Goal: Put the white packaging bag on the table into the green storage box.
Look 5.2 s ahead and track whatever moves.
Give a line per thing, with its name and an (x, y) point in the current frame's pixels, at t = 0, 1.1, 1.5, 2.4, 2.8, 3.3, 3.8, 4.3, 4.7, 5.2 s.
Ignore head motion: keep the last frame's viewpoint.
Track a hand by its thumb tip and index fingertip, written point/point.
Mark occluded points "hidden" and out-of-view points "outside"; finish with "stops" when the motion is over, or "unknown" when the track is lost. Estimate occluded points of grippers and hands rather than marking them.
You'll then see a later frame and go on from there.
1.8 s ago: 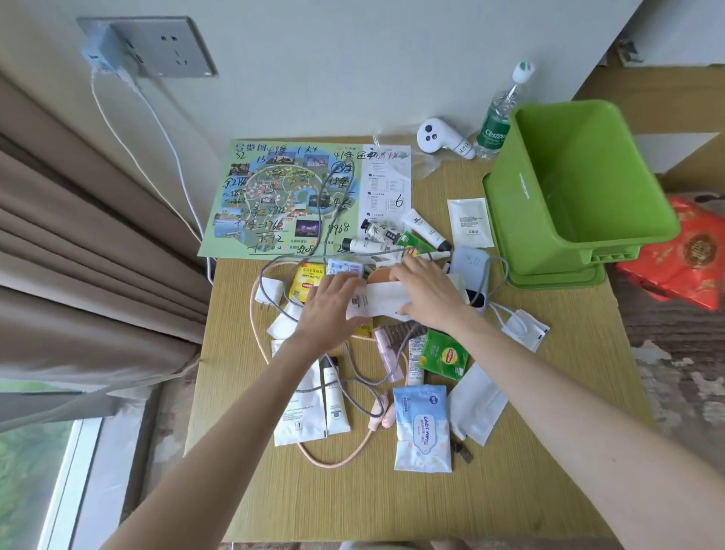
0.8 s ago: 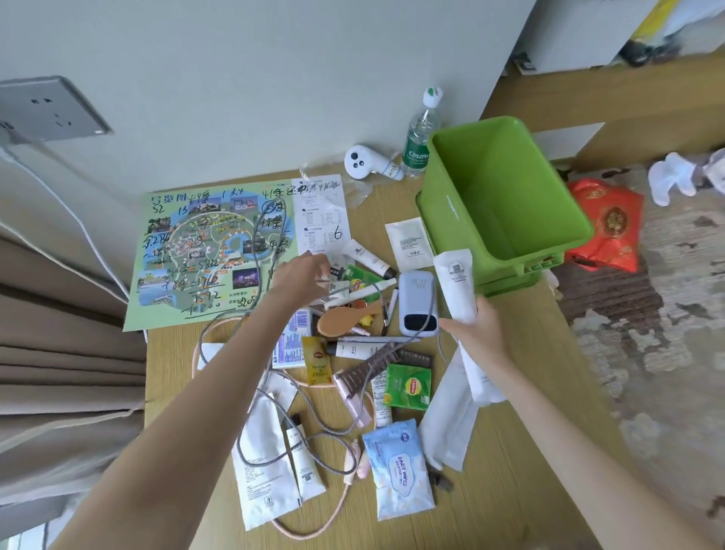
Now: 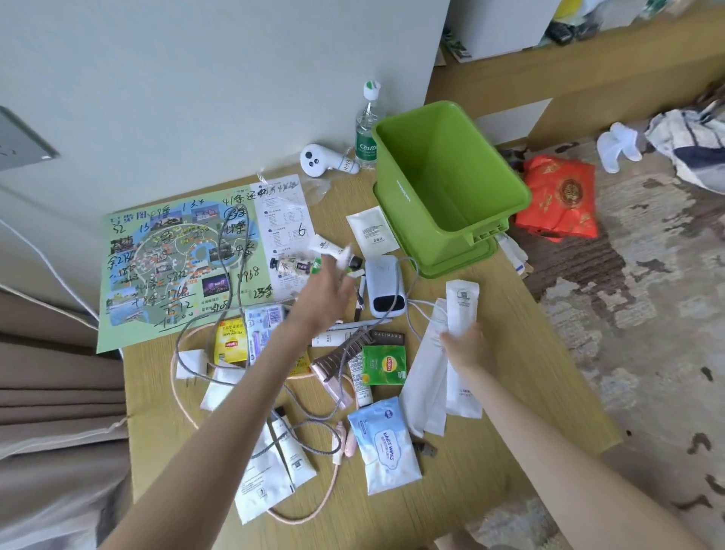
long white amenity packet: (462, 347) (467, 373) (469, 373) (564, 238) (518, 81) (512, 112) stops
long white translucent packet: (425, 369) (394, 371) (378, 365) (432, 247) (399, 157) (410, 171) (454, 199) (440, 202) stops
long plain white packet: (437, 397) (427, 392) (444, 384) (503, 245) (465, 117) hidden hidden hidden hidden hidden
small white tube with black cap: (343, 261) (416, 339) (391, 342) (434, 230) (403, 114) (411, 128) (434, 189) (452, 235) (456, 229) (456, 229)
left hand: (349, 279)/(339, 279) (415, 371)/(393, 359) (392, 370)/(372, 363) (445, 244)/(428, 262) (407, 137)/(401, 157) (415, 151)/(411, 169) (450, 168)/(441, 174) (443, 225)/(452, 218) (430, 157)/(437, 151) (375, 228)/(352, 218)
right hand: (444, 335)/(463, 333) (437, 355)/(460, 352) (440, 367)/(475, 358) (495, 226)/(508, 226) (459, 100)/(470, 107) (461, 152)/(468, 131) (490, 171)/(491, 123) (487, 176)/(490, 123) (492, 168)/(493, 131) (414, 213)/(416, 183)

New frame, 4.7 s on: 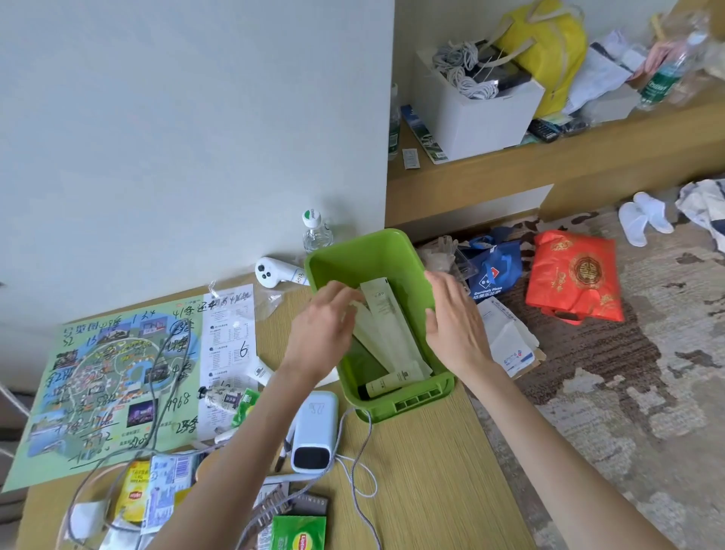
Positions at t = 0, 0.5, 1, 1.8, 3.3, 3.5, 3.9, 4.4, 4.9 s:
square white sachet: (312, 358) (312, 358) (314, 350) (124, 483) (170, 481) (172, 477) (171, 473) (117, 495) (101, 540)
silver hand cream tube: (222, 397) (222, 397) (222, 397) (222, 397) (192, 376) (232, 436) (239, 504) (244, 487) (251, 546)
white marker pen: (246, 430) (246, 430) (246, 430) (246, 430) (192, 361) (228, 416) (238, 489) (246, 472) (250, 526)
left hand: (351, 306)/(361, 298) (313, 358)/(292, 343) (324, 354)/(299, 350) (148, 479)/(133, 478) (182, 490)/(135, 495) (189, 492)/(158, 511) (189, 491)/(163, 496) (142, 519)/(142, 504) outside/(118, 536)
right hand: (431, 311)/(430, 271) (322, 377)/(334, 335) (330, 373)/(337, 336) (243, 412)/(240, 411) (194, 392)/(206, 374) (207, 419)/(212, 430) (245, 541)/(250, 505) (252, 508)/(255, 474) outside/(263, 534)

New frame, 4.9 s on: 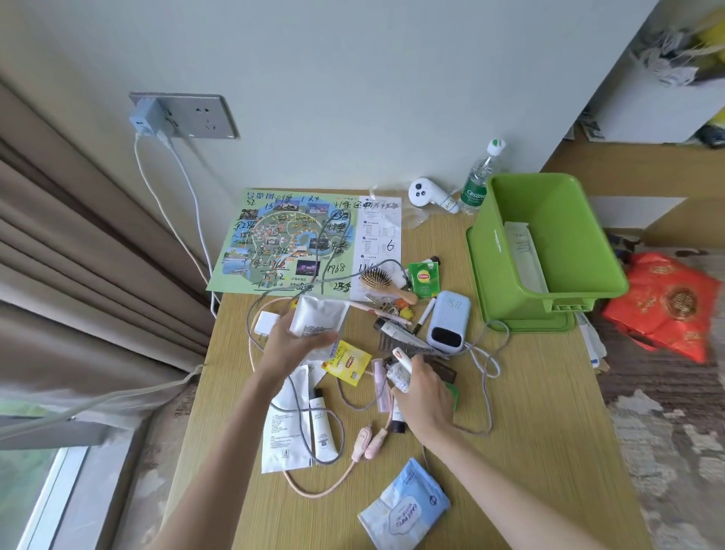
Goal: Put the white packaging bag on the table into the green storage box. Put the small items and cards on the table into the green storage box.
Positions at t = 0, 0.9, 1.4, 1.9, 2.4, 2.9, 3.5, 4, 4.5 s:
square white sachet: (318, 322) (372, 295) (433, 225) (463, 209) (543, 232) (541, 242) stops
blue pocket tissue pack: hidden (397, 305) (456, 238) (485, 217) (509, 225) (529, 232) (521, 235) stops
silver hand cream tube: (400, 375) (457, 321) (550, 213) (515, 268) (515, 268) (515, 268) (515, 268) hidden hidden
white marker pen: (403, 361) (468, 314) (562, 211) hidden hidden hidden hidden hidden hidden
white printed tube with black cap: (399, 412) (461, 357) (536, 239) hidden hidden hidden hidden hidden hidden
left hand: (338, 339)/(325, 325) (403, 307)/(391, 307) (467, 228)/(458, 240) (501, 200)/(490, 207) (568, 223)/(536, 218) (554, 217)/(537, 208) (348, 325)/(356, 320) (281, 421)/(258, 422) (286, 421)/(270, 428)
right hand: (394, 384)/(410, 371) (445, 346)/(465, 336) (531, 230)/(544, 226) (541, 228)/(542, 218) (592, 253)/(606, 214) (589, 255)/(607, 215) (458, 302)/(449, 278) (335, 414)/(332, 396) (319, 408)/(326, 410)

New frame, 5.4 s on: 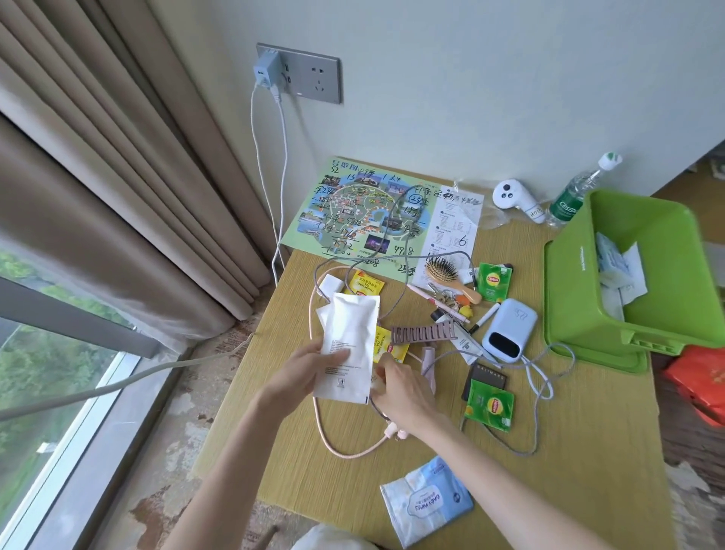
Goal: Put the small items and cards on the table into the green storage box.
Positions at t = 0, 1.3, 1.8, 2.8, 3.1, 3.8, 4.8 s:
wide white pouch: (348, 347) (326, 372) (310, 349) (356, 337) (359, 337) (338, 330) (327, 282)
white lotion tube with black cap: (378, 380) (415, 336) (416, 328) (399, 338) (403, 330) (402, 279) (389, 274)
small white sachet: (326, 318) (326, 318) (326, 318) (337, 312) (338, 310) (322, 301) (300, 261)
yellow Lipton tea bag: (390, 345) (390, 345) (390, 345) (390, 347) (392, 340) (389, 295) (381, 290)
left hand: (351, 354)/(357, 347) (327, 376)/(326, 371) (309, 356)/(307, 354) (359, 321)/(313, 319) (363, 324)/(322, 323) (328, 307)/(315, 307) (310, 263)/(304, 274)
right hand: (371, 384)/(379, 371) (407, 346)/(413, 344) (419, 335)/(425, 329) (393, 348)/(406, 333) (396, 336)/(411, 335) (393, 288)/(406, 290) (390, 285)/(401, 285)

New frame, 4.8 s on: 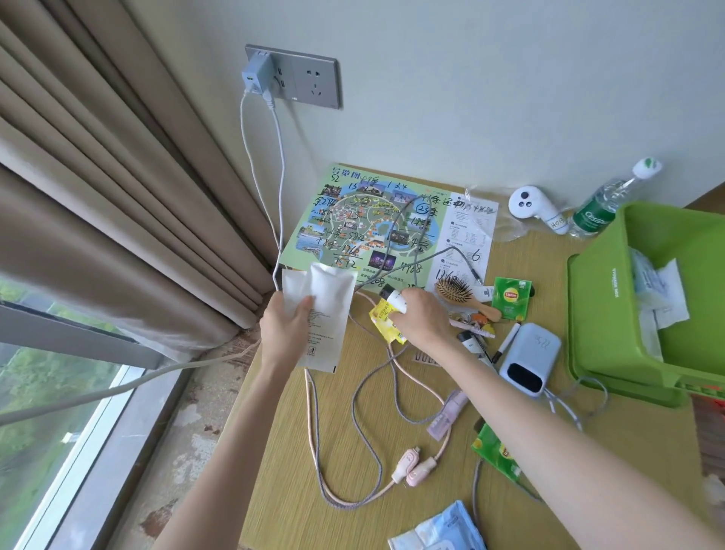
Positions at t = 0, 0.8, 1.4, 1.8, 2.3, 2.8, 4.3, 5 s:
wide white pouch: (325, 318) (576, 279) (566, 283) (576, 272) (686, 251) (701, 319) (689, 325) (689, 325)
white lotion tube with black cap: (395, 299) outside (643, 313) (649, 264) hidden hidden hidden hidden
small white sachet: (296, 290) (566, 229) (556, 238) (565, 224) (670, 206) hidden (644, 319) (644, 319)
yellow Lipton tea bag: (386, 322) (719, 293) (609, 333) (614, 340) stops
yellow Lipton tea bag: (382, 314) outside (638, 341) (654, 346) (654, 346) hidden hidden hidden
green Lipton tea bag: (511, 297) (511, 297) (511, 297) (511, 297) (511, 297) (511, 297) (506, 304) (529, 318)
left hand: (307, 294)/(301, 306) (572, 242)/(546, 256) (570, 253)/(539, 267) (582, 238)/(550, 253) (676, 219)/(662, 240) (690, 280)/(686, 271) (450, 327)/(457, 318) (488, 383)/(468, 348)
right hand: (397, 313)/(409, 314) outside (648, 323)/(647, 328) (645, 270)/(655, 261) outside outside (523, 304)/(518, 284) (533, 315)/(526, 315)

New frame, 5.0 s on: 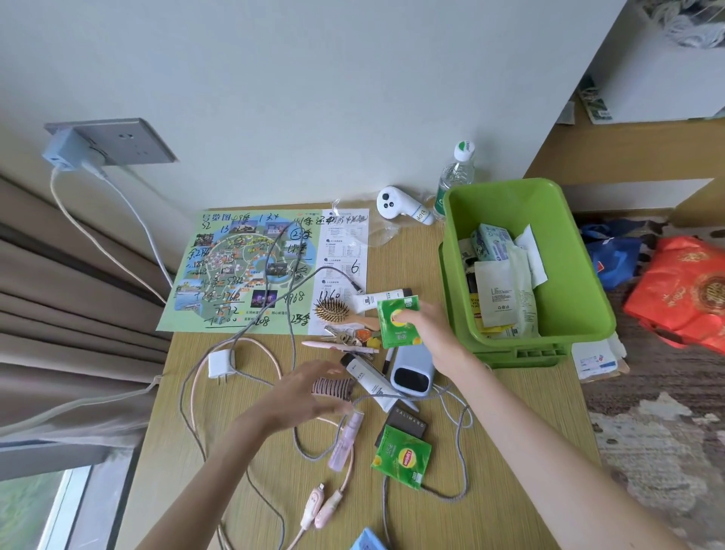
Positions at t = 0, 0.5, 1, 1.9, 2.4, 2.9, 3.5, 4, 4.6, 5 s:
green Lipton tea bag: (399, 321) (406, 340) (368, 401) (441, 407) (486, 458) (514, 378) (492, 263) (519, 271) (504, 315) (504, 315)
green Lipton tea bag: (402, 457) (402, 457) (402, 457) (402, 457) (415, 450) (429, 306) (415, 246) (439, 245) (502, 325) (502, 325)
brown wide-tooth comb: (332, 388) (325, 352) (251, 366) (388, 414) (410, 428) (401, 313) (396, 259) (422, 257) (525, 279) (521, 225)
white cosmetic tube with black cap: (372, 381) (372, 381) (355, 370) (425, 356) (470, 414) (507, 330) (490, 228) (490, 249) (490, 249) hidden
left hand: (353, 407)/(347, 369) (328, 347)/(330, 357) (259, 350)/(258, 362) (395, 437)/(393, 406) (414, 452)/(406, 431) (430, 310)/(422, 311) (415, 243)/(411, 248) (432, 245)/(433, 254) (535, 287)/(510, 291) (546, 220)/(508, 223)
right hand: (395, 320)/(392, 320) (400, 315)/(405, 337) (350, 374)/(365, 362) (415, 364)/(432, 367) (460, 401)/(485, 417) (491, 307)/(505, 319) (470, 240)/(483, 247) (491, 240)/(505, 232) (581, 287)/(592, 257) (586, 289)/(595, 257)

